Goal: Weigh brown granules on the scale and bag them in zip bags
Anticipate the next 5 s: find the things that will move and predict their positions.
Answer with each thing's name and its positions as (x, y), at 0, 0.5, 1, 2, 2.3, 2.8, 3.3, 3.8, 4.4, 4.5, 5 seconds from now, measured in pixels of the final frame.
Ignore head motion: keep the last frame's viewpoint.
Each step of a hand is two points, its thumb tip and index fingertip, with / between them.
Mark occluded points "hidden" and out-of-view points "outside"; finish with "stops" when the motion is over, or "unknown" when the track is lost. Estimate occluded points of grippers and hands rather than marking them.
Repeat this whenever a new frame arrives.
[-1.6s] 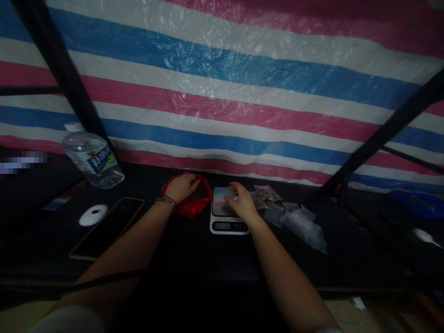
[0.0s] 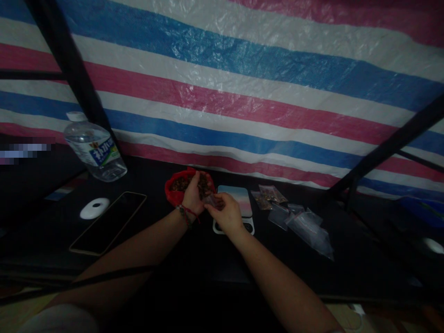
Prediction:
handful of brown granules: (204, 188) (207, 189) (209, 192) (212, 196) (213, 195) (214, 197) (215, 197) (215, 198) (215, 199) (215, 199) (217, 196)
left hand: (200, 170)/(206, 175) (203, 171)/(208, 177) (209, 175)/(211, 180) (210, 176)/(213, 178) (210, 176)/(215, 181) (211, 177)/(216, 183) (211, 179)/(218, 182) (209, 179)/(217, 183) (208, 182)/(220, 181) (206, 181)/(219, 178) (201, 173)/(220, 179)

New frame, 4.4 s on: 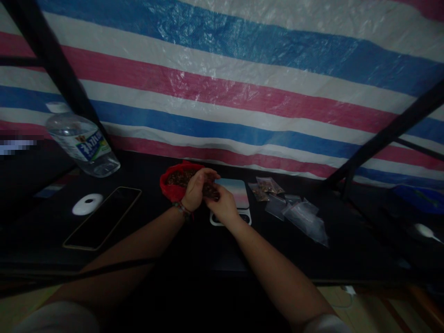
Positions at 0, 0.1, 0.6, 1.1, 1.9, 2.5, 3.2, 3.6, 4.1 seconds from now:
small clear plastic cup: (212, 192) (212, 192) (213, 189) (223, 185) (233, 186) stops
handful of brown granules: (211, 191) (211, 191) (213, 188) (223, 184) (233, 187) stops
left hand: (203, 174)/(214, 173) (200, 173)/(214, 170) (195, 165)/(215, 171) (184, 169)/(200, 169) unknown
right hand: (204, 198)/(205, 187) (205, 198)/(207, 186) (207, 194)/(208, 183) (217, 188)/(221, 178) (235, 189)/(242, 172) (250, 185)/(244, 180) (251, 189)/(245, 186) (246, 187)/(241, 179) (248, 184)/(241, 180)

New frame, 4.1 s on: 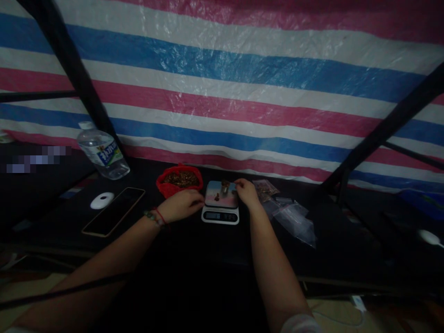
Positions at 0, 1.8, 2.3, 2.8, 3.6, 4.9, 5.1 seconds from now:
left hand: (203, 206)/(204, 208) (192, 179)/(187, 176) (192, 185)/(187, 179) (189, 185)/(190, 184) (188, 179)/(191, 180) (219, 190)/(223, 183) (213, 186)/(217, 176)
right hand: (239, 186)/(233, 183) (246, 181)/(243, 181) (245, 182)/(243, 184) unknown

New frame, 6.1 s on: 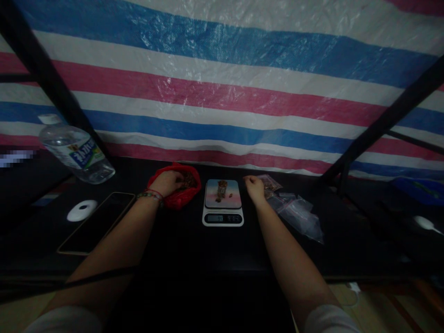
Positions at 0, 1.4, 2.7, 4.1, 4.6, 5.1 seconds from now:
small clear zip bag: hidden hidden (273, 204) (214, 171) (213, 188) (213, 193)
left hand: (183, 184)/(184, 182) (214, 190)/(218, 190) (193, 179)/(198, 177) (207, 181)/(208, 186) (212, 189)/(212, 194) (210, 195)/(206, 201)
right hand: (247, 178)/(242, 179) (226, 187)/(232, 168) (267, 213)/(267, 210) (234, 182)/(236, 175) (214, 193)/(210, 187) (216, 193)/(215, 199)

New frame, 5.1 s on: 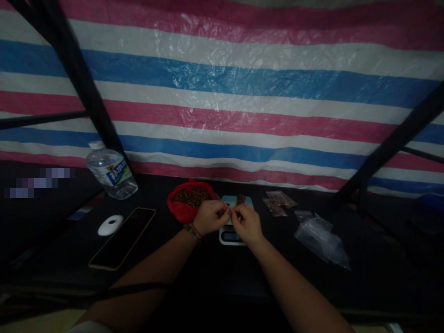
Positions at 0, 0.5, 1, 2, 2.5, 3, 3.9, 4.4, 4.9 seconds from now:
small clear zip bag: (230, 210) (225, 199) (226, 209) (224, 209) (223, 206) (224, 206) (220, 205) (223, 206) (225, 207)
handful of brown granules: (241, 201) (241, 201) (241, 201) (244, 202) (234, 204) (229, 206) (220, 207) (223, 208) (223, 209)
left hand: (228, 212)/(224, 217) (228, 210)/(224, 218) (230, 225)/(232, 196) (229, 225)/(228, 201) (231, 217)/(228, 201) (231, 217)/(228, 202) (227, 210)/(225, 201) (228, 213)/(228, 204) (228, 215)/(229, 205)
right hand: (234, 210)/(233, 216) (236, 211)/(227, 209) (228, 216)/(225, 203) (241, 203)/(243, 196) (233, 211)/(236, 198) (232, 212)/(233, 198) (245, 204)/(244, 186) (247, 203)/(247, 192) (245, 206)/(242, 206)

